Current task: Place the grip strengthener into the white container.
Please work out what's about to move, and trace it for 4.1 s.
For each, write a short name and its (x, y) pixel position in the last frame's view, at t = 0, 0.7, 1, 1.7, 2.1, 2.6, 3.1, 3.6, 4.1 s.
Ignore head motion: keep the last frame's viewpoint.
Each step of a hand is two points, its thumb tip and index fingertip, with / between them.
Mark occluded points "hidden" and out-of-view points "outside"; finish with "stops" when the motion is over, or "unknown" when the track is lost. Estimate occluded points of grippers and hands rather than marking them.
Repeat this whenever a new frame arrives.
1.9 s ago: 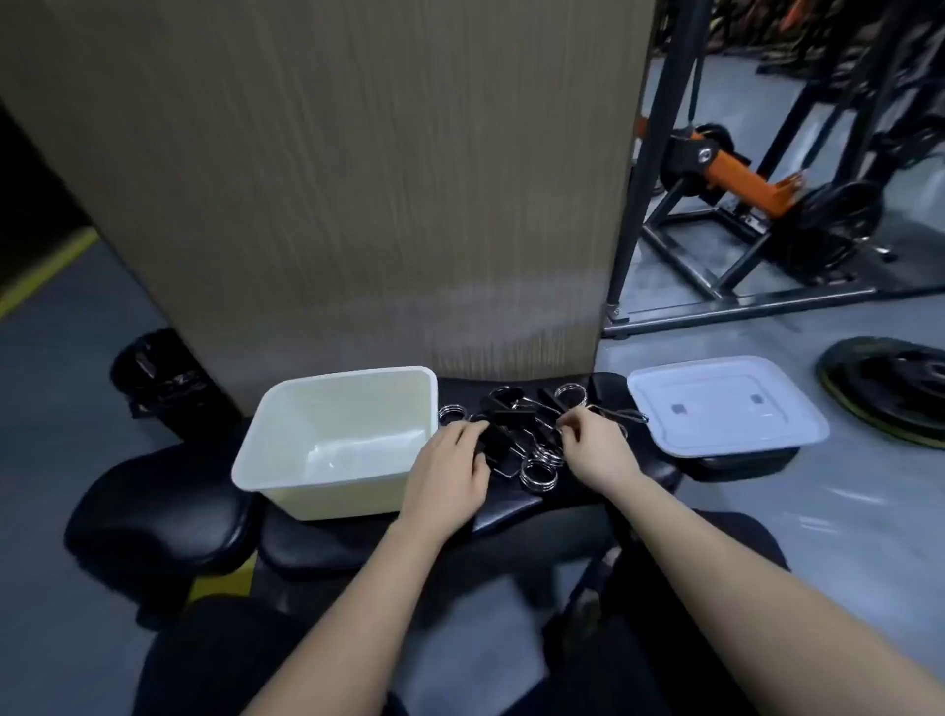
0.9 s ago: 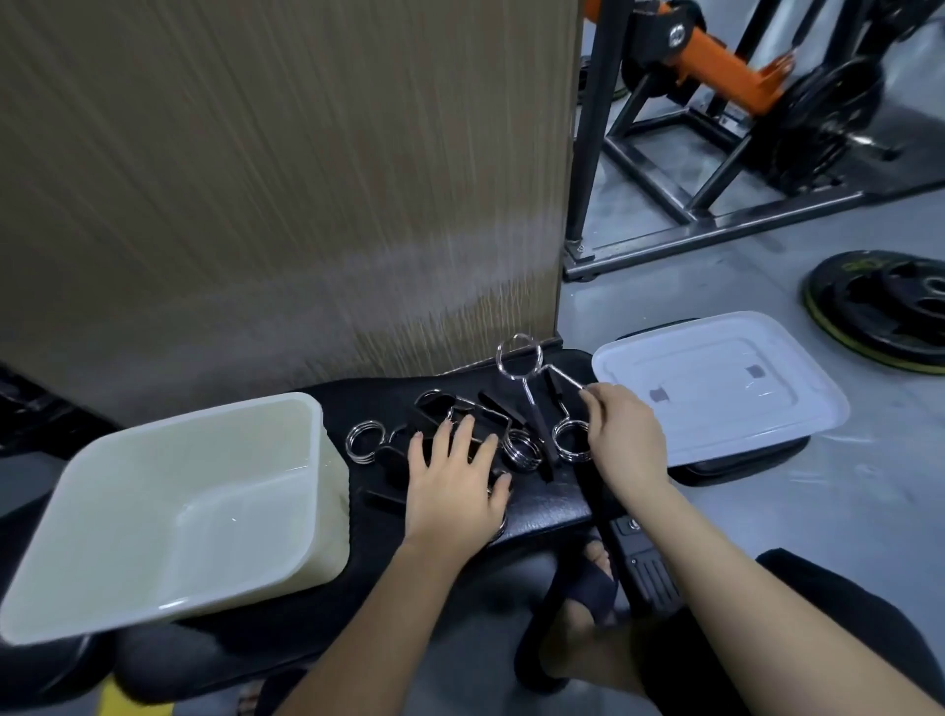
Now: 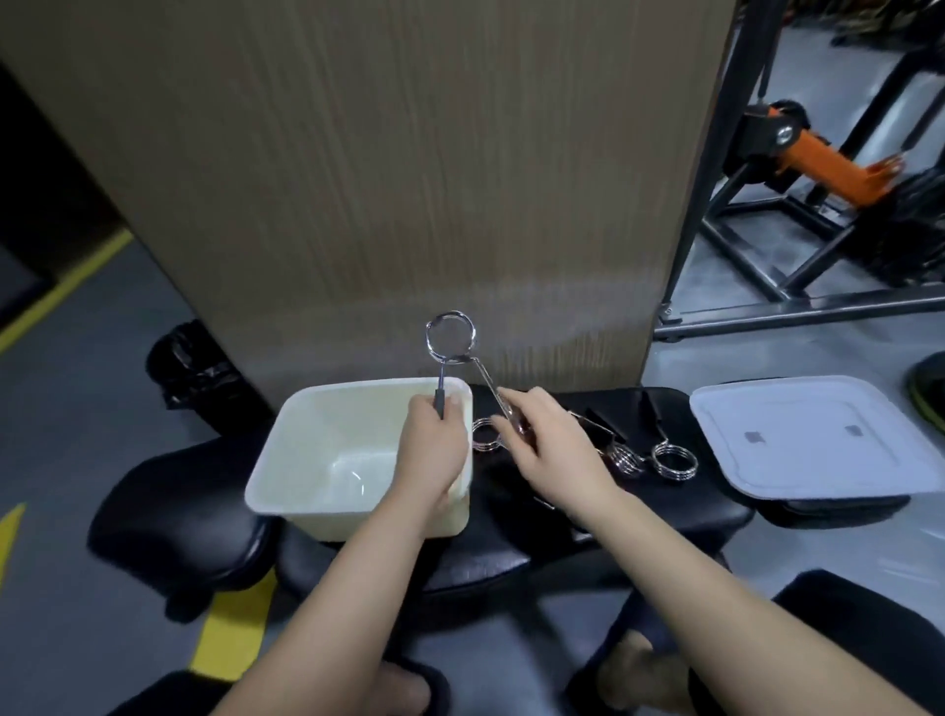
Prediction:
metal spring grip strengthener: (458, 359) (382, 441) (401, 464) (417, 460) (400, 453) stops
metal spring grip strengthener: (613, 447) (613, 447) (613, 447) (613, 447) (613, 447) (593, 428) (600, 413) (529, 378) (441, 438)
left hand: (453, 390)/(455, 408) (350, 433)/(343, 432) (380, 443)/(378, 442) (384, 444)/(384, 445) (404, 432)/(412, 433) (425, 451)/(421, 482) (481, 447)/(454, 481) (465, 433)/(458, 451) (355, 425)/(401, 398)
right hand: (494, 422)/(494, 391) (463, 433)/(470, 416) (466, 433)/(474, 416) (461, 432)/(467, 414) (457, 424)/(469, 415) (574, 423)/(574, 410) (572, 415)/(577, 406) (547, 340)/(551, 333) (442, 376)/(427, 371)

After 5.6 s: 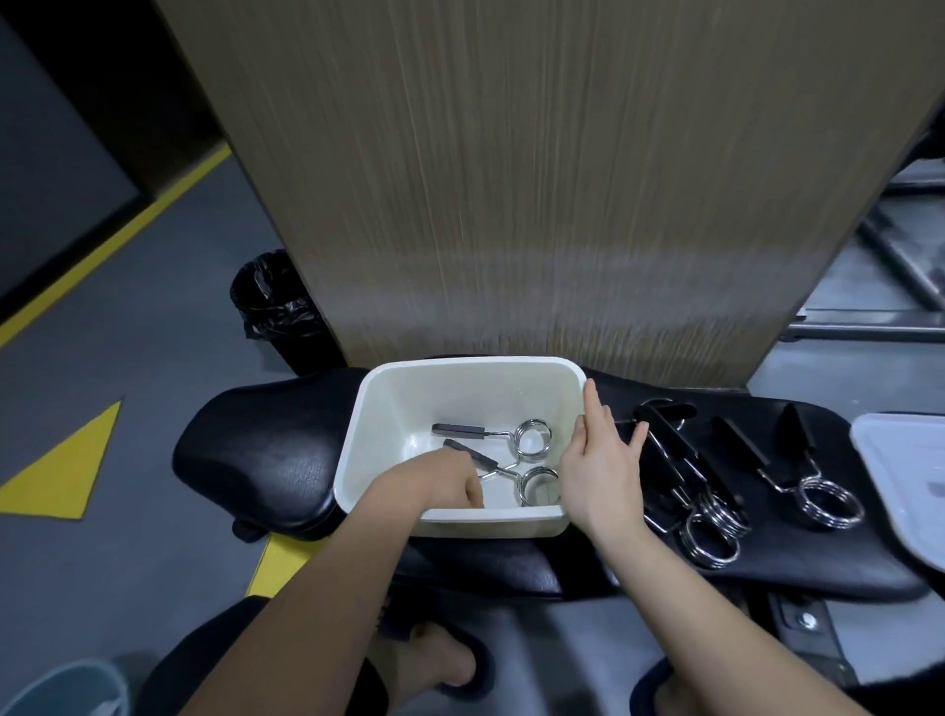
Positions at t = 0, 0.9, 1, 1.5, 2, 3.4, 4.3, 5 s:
metal spring grip strengthener: (514, 477) (492, 483) stops
metal spring grip strengthener: (803, 480) (803, 480) (803, 480) (818, 481) (813, 450) (448, 416) (430, 482) (436, 476)
left hand: (459, 505)/(477, 517) (550, 434)/(561, 418) (577, 432)/(578, 421) (625, 446)/(615, 414) (615, 452)/(609, 413) (361, 402)/(367, 379) (351, 421)/(349, 388) (424, 419)/(400, 391)
right hand: (591, 427)/(597, 380) (586, 433)/(578, 410) (627, 422)/(604, 404) (760, 463)/(767, 448) (820, 418)/(808, 435) (508, 399)/(514, 397) (461, 459)/(459, 453) (632, 403)/(624, 393)

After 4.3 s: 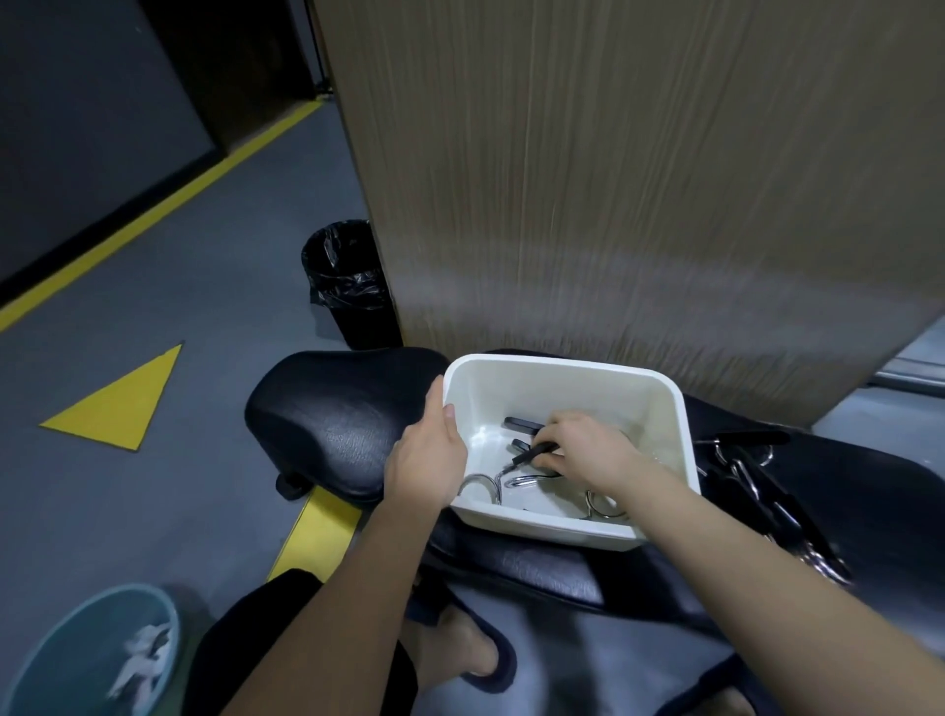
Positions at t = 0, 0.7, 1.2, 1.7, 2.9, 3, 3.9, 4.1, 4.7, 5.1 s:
metal spring grip strengthener: hidden hidden (771, 521) (849, 526) (925, 410) (921, 398) (559, 417) (513, 432) (510, 457) (515, 455)
left hand: (444, 404)/(443, 371) (525, 414)/(498, 382) (724, 480)/(716, 423) (717, 483)/(716, 430) (722, 494)/(720, 433) (726, 492)/(721, 429) (447, 392)/(440, 408) (445, 392)/(438, 411) (454, 391)/(446, 411) (456, 394)/(444, 414)
right hand: (538, 458)/(534, 451) (749, 434)/(738, 421) (748, 514)/(749, 493) (835, 472)/(824, 466) outside outside (633, 410)/(624, 402) (564, 414)/(552, 408) (540, 431)/(547, 429) (539, 444)/(549, 443)

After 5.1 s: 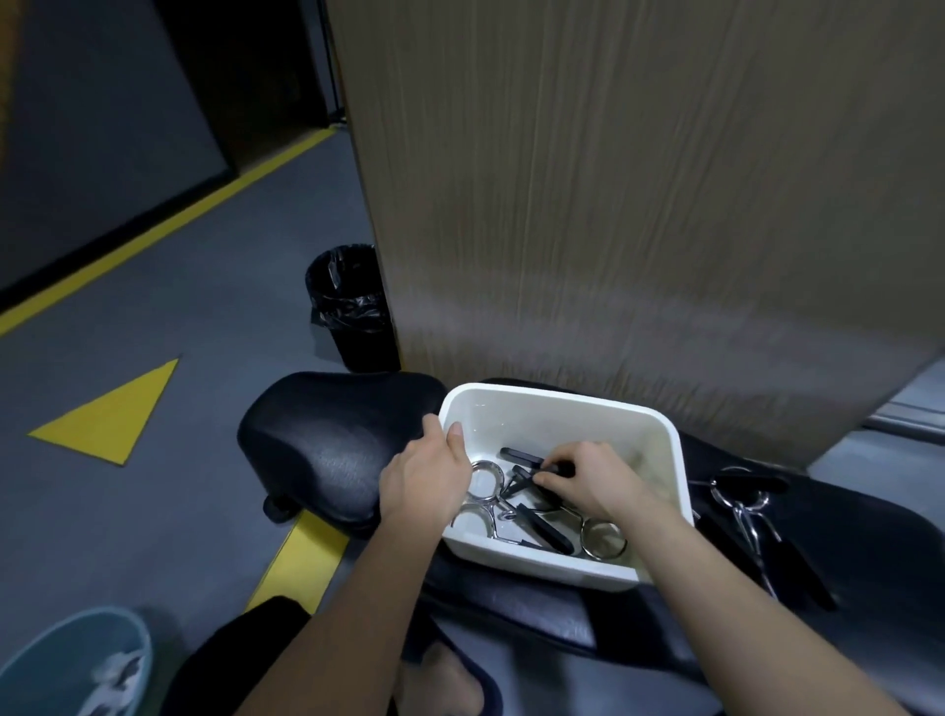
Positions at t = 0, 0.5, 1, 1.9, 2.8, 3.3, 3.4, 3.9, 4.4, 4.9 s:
metal spring grip strengthener: (719, 517) (719, 517) (719, 517) (772, 431) (507, 474) stops
left hand: (453, 423)/(440, 443) (483, 426)/(454, 385) (674, 507)/(629, 504) (642, 496)/(649, 501) (442, 420)/(438, 440) (441, 428)/(437, 416) (444, 429)/(434, 393) (449, 418)/(440, 438) (445, 424)/(433, 440) (479, 423)/(442, 396)
right hand: (535, 476)/(545, 476) (693, 472)/(678, 458) (744, 572)/(755, 559) (808, 490)/(791, 496) (530, 504)/(555, 512) (529, 518)/(561, 534) (532, 515)/(549, 525) (535, 500)/(554, 525) (582, 433)/(571, 430) (718, 563)/(706, 534)

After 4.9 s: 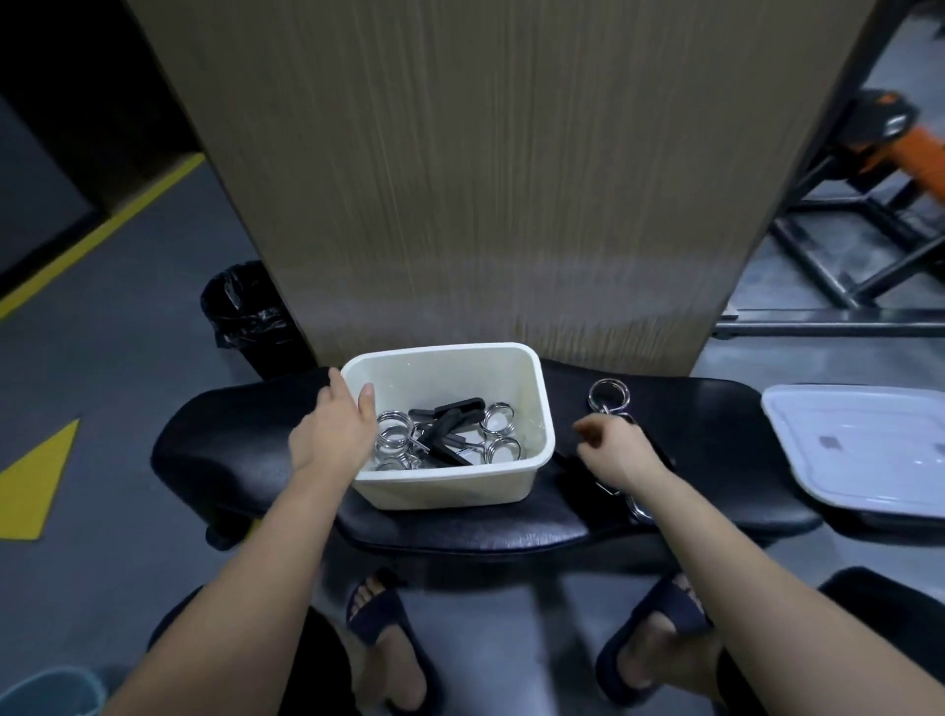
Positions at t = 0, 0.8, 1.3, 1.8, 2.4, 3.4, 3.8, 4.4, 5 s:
metal spring grip strengthener: (628, 490) (636, 436) (487, 388) (422, 418) (418, 434) stops
metal spring grip strengthener: (610, 409) (610, 409) (610, 409) (610, 409) (610, 409) (610, 409) (610, 409) (612, 417) (532, 302)
left hand: (365, 384)/(332, 371) (370, 390)/(334, 382) (362, 391)/(333, 378) (338, 383)/(329, 372) (348, 383)/(329, 372) (362, 396)/(330, 374) stops
right hand: (582, 449)/(574, 432) (610, 369)/(606, 373) (490, 298)/(496, 284) (469, 362)/(457, 369) (419, 428)/(439, 421) (445, 364)/(448, 378) (551, 359)/(544, 359) (587, 453)/(569, 441) (586, 281)/(590, 280)

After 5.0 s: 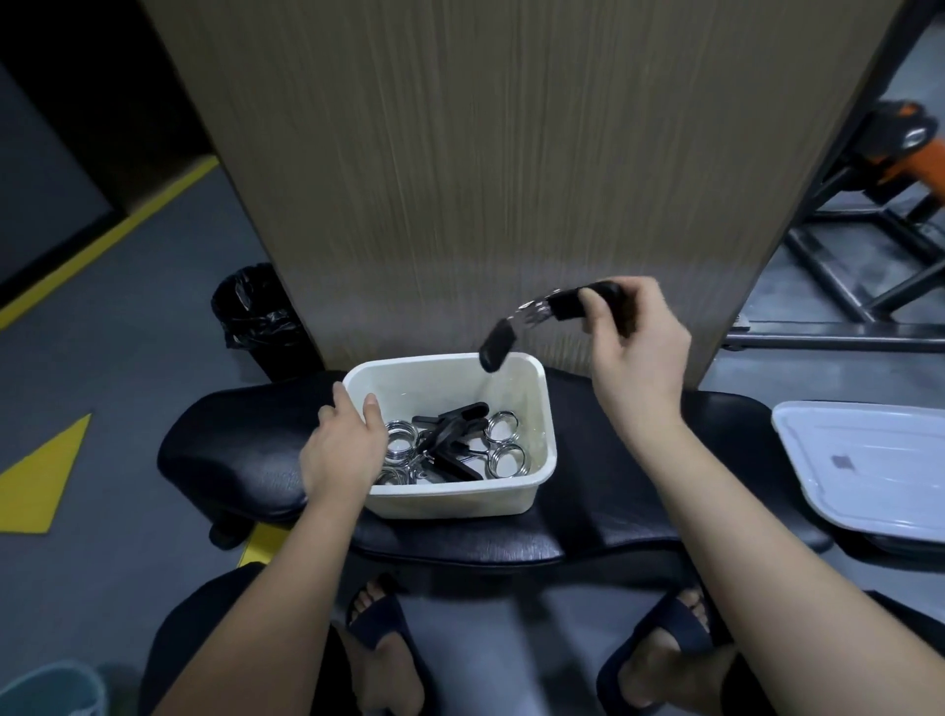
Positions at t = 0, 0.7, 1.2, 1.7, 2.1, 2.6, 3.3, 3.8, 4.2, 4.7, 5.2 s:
metal spring grip strengthener: (537, 313) (491, 426) (469, 454) (468, 455) (470, 439) (415, 417) (416, 446) (414, 459) stops
left hand: (367, 398)/(336, 388) (359, 392)/(332, 381) (359, 390)/(332, 381) (362, 389)/(335, 380) (362, 392)/(333, 380) (357, 391)/(333, 380) (354, 390)/(334, 381) (354, 390)/(334, 380) (357, 394)/(333, 382) (361, 394)/(336, 381) (349, 412)/(341, 394)
right hand: (592, 294)/(596, 294) (479, 339)/(479, 351) (427, 395)/(435, 392) (427, 410)/(420, 382) (441, 379)/(443, 345) (442, 381)/(461, 381) (419, 465)/(454, 455) (432, 481)/(459, 468) (425, 483)/(446, 475) (421, 441)/(452, 454) (539, 410)/(532, 386)

